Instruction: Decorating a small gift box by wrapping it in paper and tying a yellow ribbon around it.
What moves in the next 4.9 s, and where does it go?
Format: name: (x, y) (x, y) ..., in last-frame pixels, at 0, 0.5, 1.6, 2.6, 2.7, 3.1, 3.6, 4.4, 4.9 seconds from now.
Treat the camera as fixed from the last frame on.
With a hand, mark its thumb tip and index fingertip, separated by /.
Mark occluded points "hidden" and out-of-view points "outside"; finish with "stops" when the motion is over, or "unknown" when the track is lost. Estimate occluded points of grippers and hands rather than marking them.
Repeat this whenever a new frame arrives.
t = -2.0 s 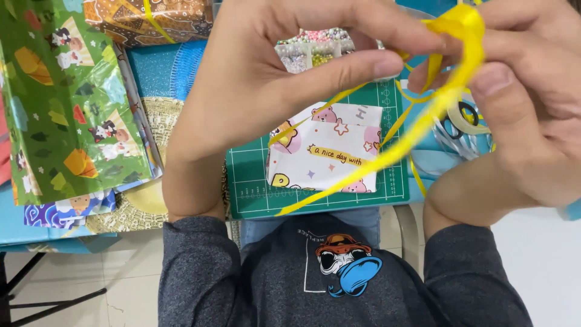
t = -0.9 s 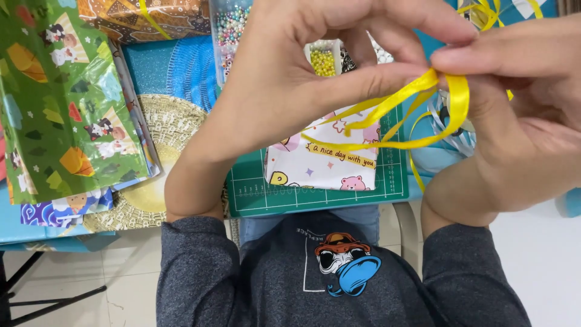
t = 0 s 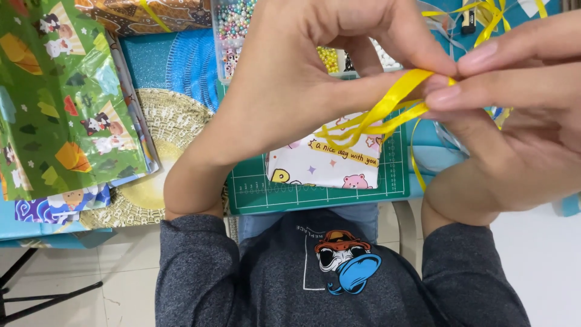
gift box in white cartoon paper: (324, 148) (324, 148) (324, 148) (326, 126) (323, 125) (327, 131) (333, 132) (338, 134) (335, 140)
yellow ribbon piece: (404, 98) (389, 129) (342, 134) (342, 132) (341, 131) (348, 139) (347, 134) (350, 131) (335, 147)
left hand: (440, 72)/(443, 72) (382, 118)/(383, 126) (336, 196)/(335, 167) (333, 197)/(323, 168) (327, 193)/(316, 176) (291, 173)/(296, 166) (293, 179)/(281, 191) (349, 144)/(317, 126) (315, 170)/(311, 180)
right hand: (421, 94)/(458, 71) (483, 12)/(476, 24) (357, 43)/(361, 41) (354, 99)/(359, 93) (350, 98)/(353, 96) (377, 123)/(383, 117) (375, 117)/(385, 111) (369, 117)/(381, 120) (373, 104)/(373, 119)

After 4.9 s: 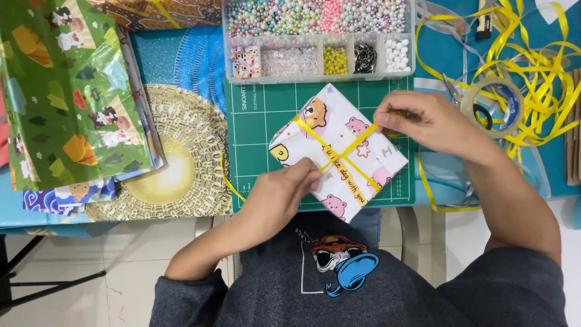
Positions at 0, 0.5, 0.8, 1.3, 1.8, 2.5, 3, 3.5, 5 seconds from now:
yellow ribbon piece: (338, 156) (328, 157) (329, 158) (333, 185) (341, 156) (336, 149) (335, 148) (337, 154) (339, 155)
left hand: (317, 179)/(313, 189) (279, 179)/(281, 197) (286, 168)/(283, 176) (288, 165)/(286, 172) (291, 166)/(302, 165) (276, 160)/(279, 163) (276, 173)/(281, 166) (337, 165)/(339, 162) (349, 160)/(340, 158)
right hand: (379, 115)/(378, 130) (391, 135)/(384, 133) (373, 143)/(359, 122) (380, 166)/(362, 120) (383, 164)/(367, 170) (380, 158)/(364, 162) (392, 169)/(396, 157) (389, 154)/(386, 148) (334, 168)/(359, 153)

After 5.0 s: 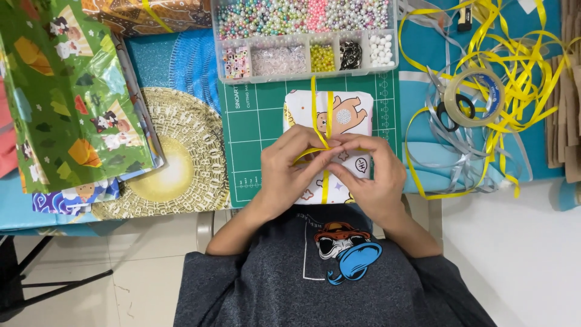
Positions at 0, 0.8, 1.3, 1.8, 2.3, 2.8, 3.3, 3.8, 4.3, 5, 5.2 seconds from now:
yellow ribbon piece: (327, 148) (331, 147) (328, 165) (324, 152) (323, 140) (322, 139) (324, 144) (327, 147) (329, 148) (331, 155) (328, 154)
left hand: (336, 152)/(327, 150) (341, 162)/(340, 166) (346, 146)/(343, 153) (323, 138)/(326, 122) (311, 136)/(323, 129) (315, 108)/(311, 111) (301, 115)/(298, 113) (290, 138)/(290, 140) (297, 127)/(296, 129) (300, 138)/(299, 141) (291, 139)/(295, 141)
right hand: (322, 160)/(344, 145) (337, 128)/(334, 127) (320, 146)/(322, 151) (332, 149)/(327, 151) (345, 137)/(336, 137) (331, 153)/(325, 150) (349, 149)/(348, 150) (345, 122)/(343, 127) (338, 170)/(335, 177) (348, 167)/(343, 166) (353, 164)/(345, 167)

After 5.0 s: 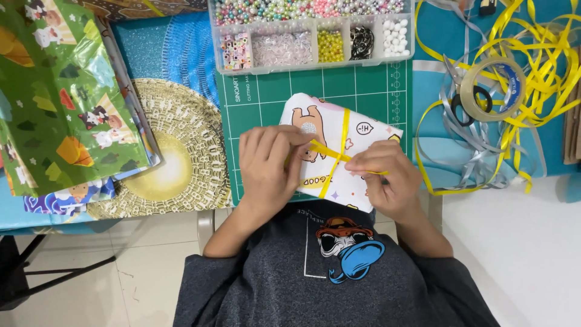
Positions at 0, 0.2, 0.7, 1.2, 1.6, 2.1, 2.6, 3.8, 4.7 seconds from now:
left hand: (306, 139)/(306, 142) (298, 140)/(302, 143) (287, 137)/(293, 145) (288, 138)/(296, 145) (294, 139)/(284, 139) (302, 157)/(291, 153) (324, 160)/(326, 159) (338, 167)/(337, 163) (331, 162)/(333, 163)
right hand: (358, 169)/(352, 168) (363, 166)/(354, 169) (365, 172)/(354, 177) (373, 163)/(342, 164) (368, 164)/(340, 155) (366, 167)/(336, 157) (356, 170)/(337, 157) (367, 167)/(344, 164) (368, 152)/(380, 142)

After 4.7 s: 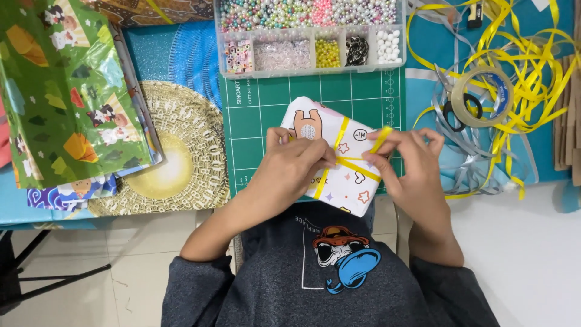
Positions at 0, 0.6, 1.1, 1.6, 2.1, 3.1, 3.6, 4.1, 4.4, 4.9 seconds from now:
left hand: (329, 164)/(330, 164) (330, 158)/(331, 163) (335, 163)/(333, 160) (334, 164)/(334, 161) (336, 161)/(335, 161) (336, 164)/(335, 161) (334, 162)/(334, 159) (332, 161)/(326, 153) (330, 161)/(321, 145) (331, 161)/(324, 141)
right hand: (364, 155)/(375, 146) (374, 141)/(372, 141) (359, 168)/(352, 168) (353, 160)/(346, 158) (364, 148)/(359, 142) (348, 149)/(341, 145) (347, 157)/(341, 151) (342, 153)/(336, 150) (340, 156)/(333, 150) (345, 159)/(353, 158)

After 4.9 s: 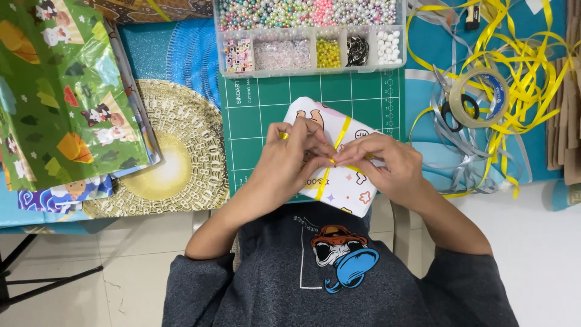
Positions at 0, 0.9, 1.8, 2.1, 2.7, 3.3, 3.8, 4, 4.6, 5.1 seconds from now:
gift box in white cartoon paper: (332, 156) (332, 156) (332, 156) (332, 156) (332, 156) (332, 156) (332, 156) (336, 154) (332, 145) (334, 144)
yellow ribbon piece: (332, 160) (333, 161) (334, 160) (333, 160) (333, 160) (335, 160) (336, 160) (335, 160) (334, 148) (335, 148)
left hand: (331, 160)/(324, 140) (332, 167)/(326, 140) (331, 159)/(327, 134) (330, 160)/(326, 130) (326, 161)/(321, 138) (321, 147)/(317, 136) (315, 149)/(314, 149) (296, 148)/(291, 127) (309, 174)/(316, 154) (322, 145)/(327, 131)
right hand: (345, 158)/(353, 157) (344, 161)/(355, 161) (334, 176)/(348, 184) (332, 171)/(345, 179) (341, 172)/(352, 182) (352, 185)/(361, 198) (355, 182)/(368, 194) (371, 177)/(384, 177) (367, 157)/(369, 140) (347, 158)/(353, 161)

